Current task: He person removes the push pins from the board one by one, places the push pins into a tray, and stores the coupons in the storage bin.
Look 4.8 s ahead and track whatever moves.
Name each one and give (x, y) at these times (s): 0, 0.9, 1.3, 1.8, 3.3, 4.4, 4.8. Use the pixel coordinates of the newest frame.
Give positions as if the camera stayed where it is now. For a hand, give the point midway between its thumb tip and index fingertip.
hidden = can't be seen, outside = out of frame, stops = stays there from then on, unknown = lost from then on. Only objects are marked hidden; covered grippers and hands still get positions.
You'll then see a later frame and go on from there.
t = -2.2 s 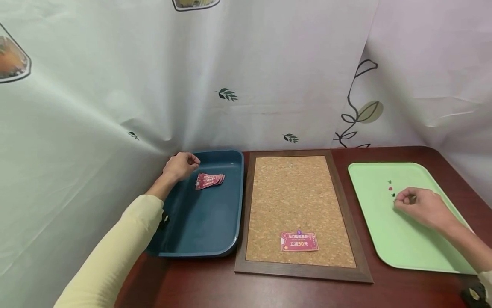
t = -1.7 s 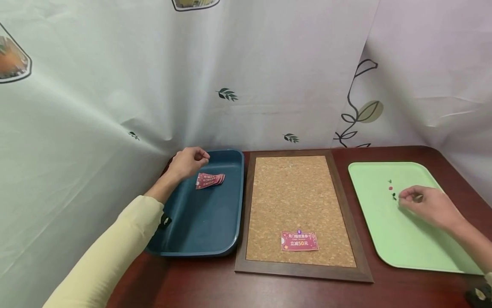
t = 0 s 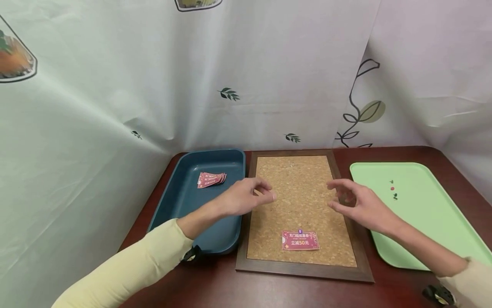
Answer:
left hand: (271, 195) (282, 231) (284, 236) stops
right hand: (327, 196) (299, 232) stops

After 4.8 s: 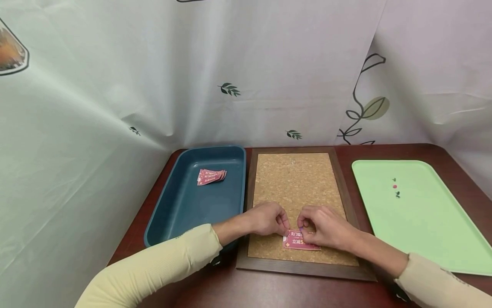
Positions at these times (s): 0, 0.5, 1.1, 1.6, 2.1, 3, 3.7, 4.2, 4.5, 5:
pink coupon: (301, 240) (302, 240) (301, 240) (298, 228) (285, 216) (241, 175) (211, 169) (210, 174) stops
purple push pin: (301, 229) (302, 227) (303, 225) (307, 219) (313, 217) (330, 209) (361, 201) (378, 201) (390, 199) (403, 202)
left hand: (285, 235) (285, 235) (286, 234) (282, 223) (270, 209) (224, 170) (194, 163) (191, 168) stops
right hand: (302, 232) (304, 229) (304, 228) (308, 224) (314, 219) (332, 213) (360, 206) (377, 205) (390, 203) (403, 205)

